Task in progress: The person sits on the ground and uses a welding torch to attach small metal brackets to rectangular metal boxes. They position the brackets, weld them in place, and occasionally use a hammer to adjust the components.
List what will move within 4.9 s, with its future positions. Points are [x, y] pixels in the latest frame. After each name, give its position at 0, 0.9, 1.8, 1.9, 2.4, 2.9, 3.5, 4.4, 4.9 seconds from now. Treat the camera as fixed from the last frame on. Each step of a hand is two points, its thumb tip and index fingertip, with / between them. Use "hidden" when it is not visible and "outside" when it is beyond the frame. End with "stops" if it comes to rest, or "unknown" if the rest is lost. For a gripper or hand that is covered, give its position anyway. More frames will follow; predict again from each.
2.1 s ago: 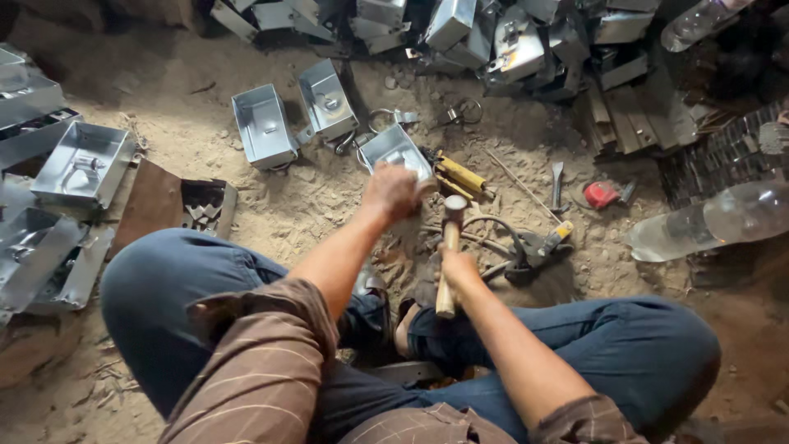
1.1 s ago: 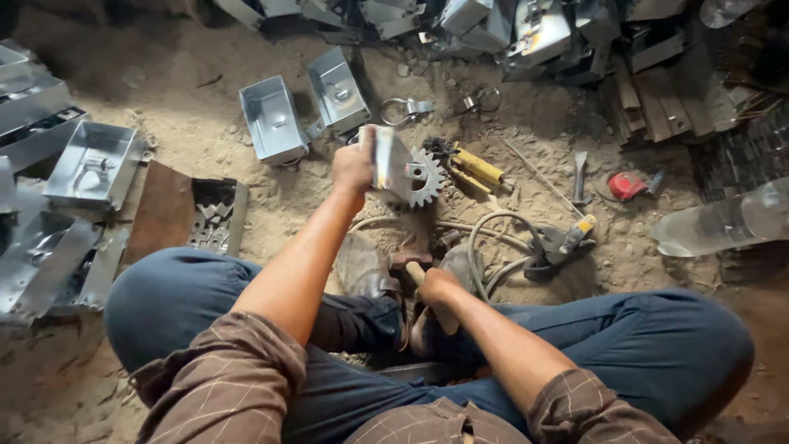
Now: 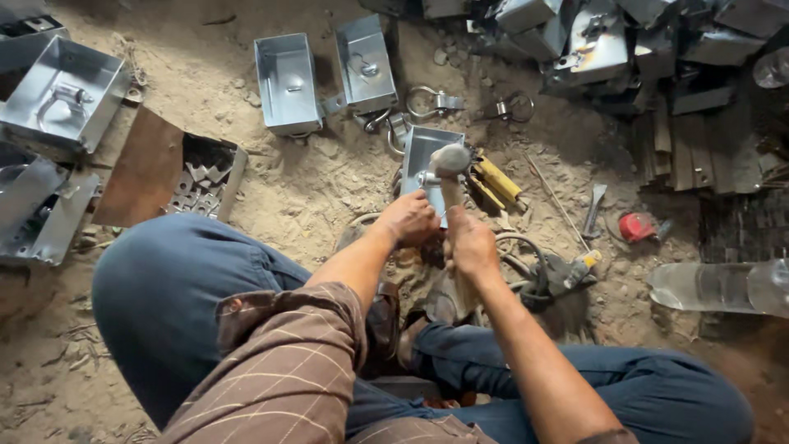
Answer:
rectangular metal box with brackets: [428, 166] [438, 169] [406, 152] [407, 152] [413, 148] stops
wooden-handled hammer: [455, 216] [494, 228] [429, 289] stops
yellow welding electrode holder with rod and glove wrap: [577, 273] [577, 273] [577, 273] [577, 273] [579, 262] [608, 221] [649, 270] [585, 300] [584, 300]
left hand: [428, 227]/[423, 226] [436, 217]/[429, 217] [376, 108]/[380, 139] [371, 104]/[381, 130] [380, 99]/[386, 126] [387, 102]/[379, 130] [385, 107]/[384, 132] [395, 106]/[386, 134] [393, 104]/[391, 133]
right hand: [457, 212]/[449, 239] [496, 216]/[482, 236] [527, 204]/[537, 222] [586, 211]/[589, 222] [564, 252]/[554, 257] [598, 216]/[582, 207] [583, 263]/[603, 234] [525, 313]/[558, 289] [525, 315]/[555, 293]

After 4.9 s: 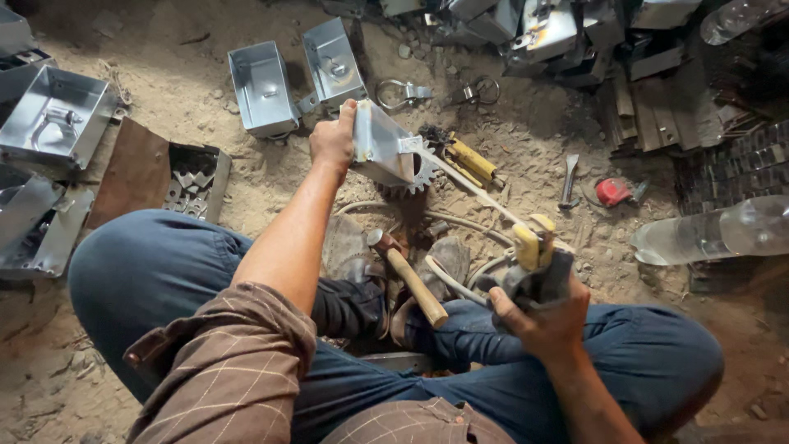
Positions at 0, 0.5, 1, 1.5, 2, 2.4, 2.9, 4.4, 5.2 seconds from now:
right hand: [495, 290]/[521, 265] [502, 291]/[532, 256] [496, 289]/[519, 274] [494, 292]/[518, 255] [496, 292]/[517, 258] [511, 290]/[528, 278] [501, 294]/[516, 288] [502, 294]/[523, 276] [494, 298]/[519, 261]

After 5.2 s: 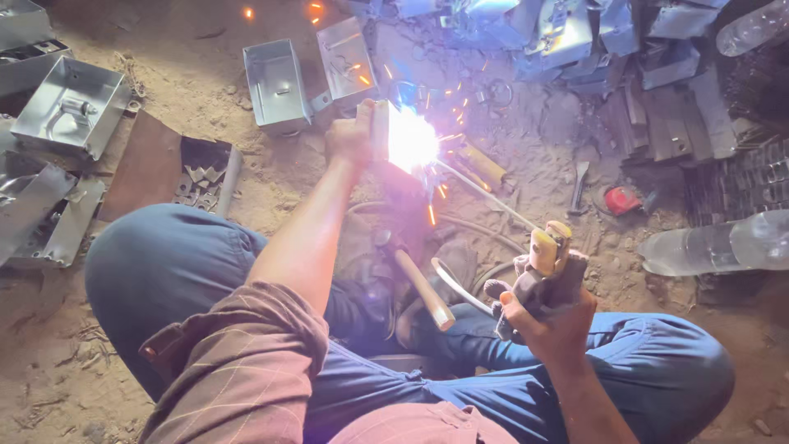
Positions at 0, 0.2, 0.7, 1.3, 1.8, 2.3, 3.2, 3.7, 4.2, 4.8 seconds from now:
rectangular metal box with brackets: [399, 144] [400, 145] [399, 145] [379, 154] [380, 164] [377, 179] [378, 175] stops
yellow welding electrode holder with rod and glove wrap: [545, 271] [545, 272] [577, 271] [580, 261] [578, 244] [535, 241] [529, 237] [530, 241] [533, 236] [528, 231]
left hand: [368, 100]/[367, 130] [370, 100]/[368, 130] [369, 101]/[370, 129] [329, 121]/[334, 144] [324, 148]/[350, 152] [347, 175]/[353, 178] [337, 177]/[343, 183] [334, 175]/[341, 181] [343, 174]/[353, 177] [331, 174]/[340, 178]
right hand: [506, 296]/[532, 260] [508, 295]/[538, 261] [537, 287]/[573, 258] [545, 277]/[580, 251] [551, 262]/[584, 233] [509, 261]/[524, 241] [502, 261]/[518, 232] [506, 264]/[519, 240] [506, 258]/[522, 235] [501, 257]/[514, 228]

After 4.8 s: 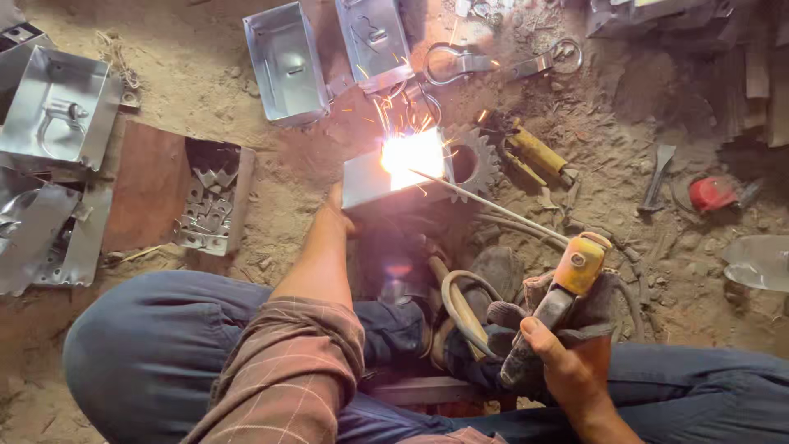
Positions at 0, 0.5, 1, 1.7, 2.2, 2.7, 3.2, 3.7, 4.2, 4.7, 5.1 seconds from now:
rectangular metal box with brackets: [396, 174] [396, 178] [399, 174] [414, 151] [417, 157] [415, 153] [417, 150] [418, 151] [419, 153] [433, 160] [429, 152]
yellow welding electrode holder with rod and glove wrap: [565, 292] [605, 300] [602, 297] [568, 321] [566, 319] [562, 312] [563, 310] [578, 313] [604, 313] [612, 325] [621, 334]
left hand: [347, 178]/[357, 181] [355, 180]/[367, 181] [355, 174]/[369, 173] [345, 152]/[372, 152] [346, 155]/[375, 157] [347, 155]/[376, 155] [346, 154]/[374, 157] [347, 154]/[367, 161] [349, 152]/[375, 154] [393, 115]/[407, 135] [389, 107]/[396, 127]
right hand: [529, 323]/[548, 283] [563, 317]/[591, 285] [556, 318]/[597, 292] [514, 338]/[542, 329] [514, 333]/[548, 311] [509, 331]/[540, 315] [509, 330]/[538, 315] [523, 323]/[570, 296] [549, 320]/[579, 308] [549, 326]/[571, 326] [556, 336]/[579, 329]

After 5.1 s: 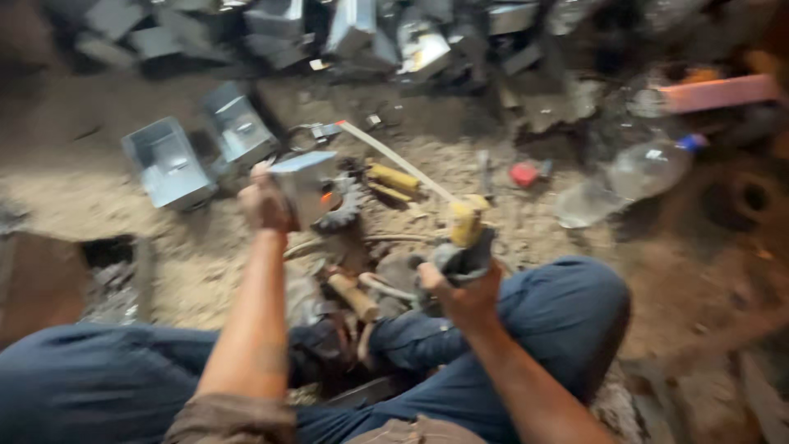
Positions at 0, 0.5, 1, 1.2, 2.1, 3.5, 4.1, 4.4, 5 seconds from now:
rectangular metal box with brackets: [304, 187] [296, 186] [290, 189] [293, 186] [295, 184] [294, 186] [310, 167] [313, 186] [322, 189]
yellow welding electrode holder with rod and glove wrap: [464, 247] [449, 250] [439, 253] [440, 254] [437, 256] [443, 252] [475, 231] [475, 235] [460, 238]
left hand: [256, 160]/[271, 177] [254, 193]/[277, 206] [248, 196]/[276, 202] [250, 196]/[277, 202] [261, 196]/[267, 190] [251, 197]/[276, 202] [245, 144]/[274, 157] [256, 166]/[282, 172] [261, 172]/[284, 182]
right hand: [426, 267]/[439, 257] [418, 278]/[433, 263] [409, 280]/[429, 255] [409, 283]/[428, 254] [412, 292]/[422, 261] [413, 280]/[429, 259] [440, 253]/[476, 223] [441, 255]/[475, 224] [428, 258]/[446, 237]

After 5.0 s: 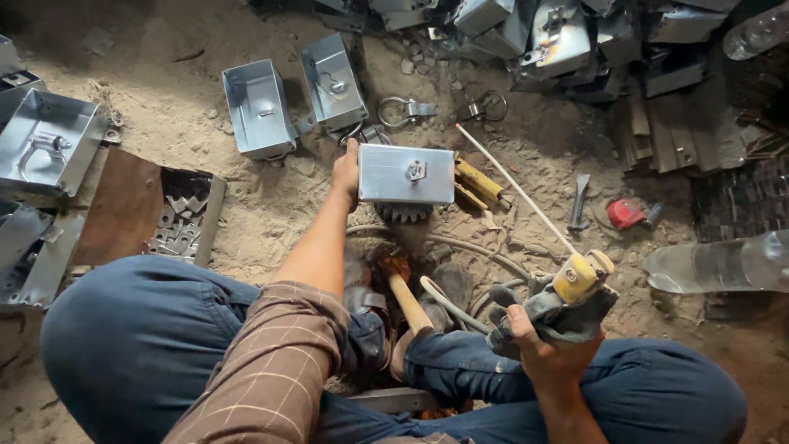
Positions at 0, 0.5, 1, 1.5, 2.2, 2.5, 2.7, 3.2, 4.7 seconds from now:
yellow welding electrode holder with rod and glove wrap: [563, 300] [551, 299] [548, 295] [554, 298] [554, 301] [548, 298] [549, 299] [551, 305] [574, 300]
left hand: [351, 140]/[369, 156] [357, 148]/[362, 166] [390, 100]/[367, 113] [371, 189]/[370, 149] [358, 183]/[351, 159] [360, 184]/[355, 161] [360, 184]/[353, 161] [354, 181]/[347, 164] [355, 200]/[351, 170]
right hand: [516, 308]/[544, 290] [507, 312]/[529, 299] [502, 314]/[533, 297] [507, 316]/[535, 302] [508, 319]/[537, 303] [503, 317]/[533, 301] [503, 319]/[530, 294] [504, 323]/[534, 302] [531, 317]/[561, 294]

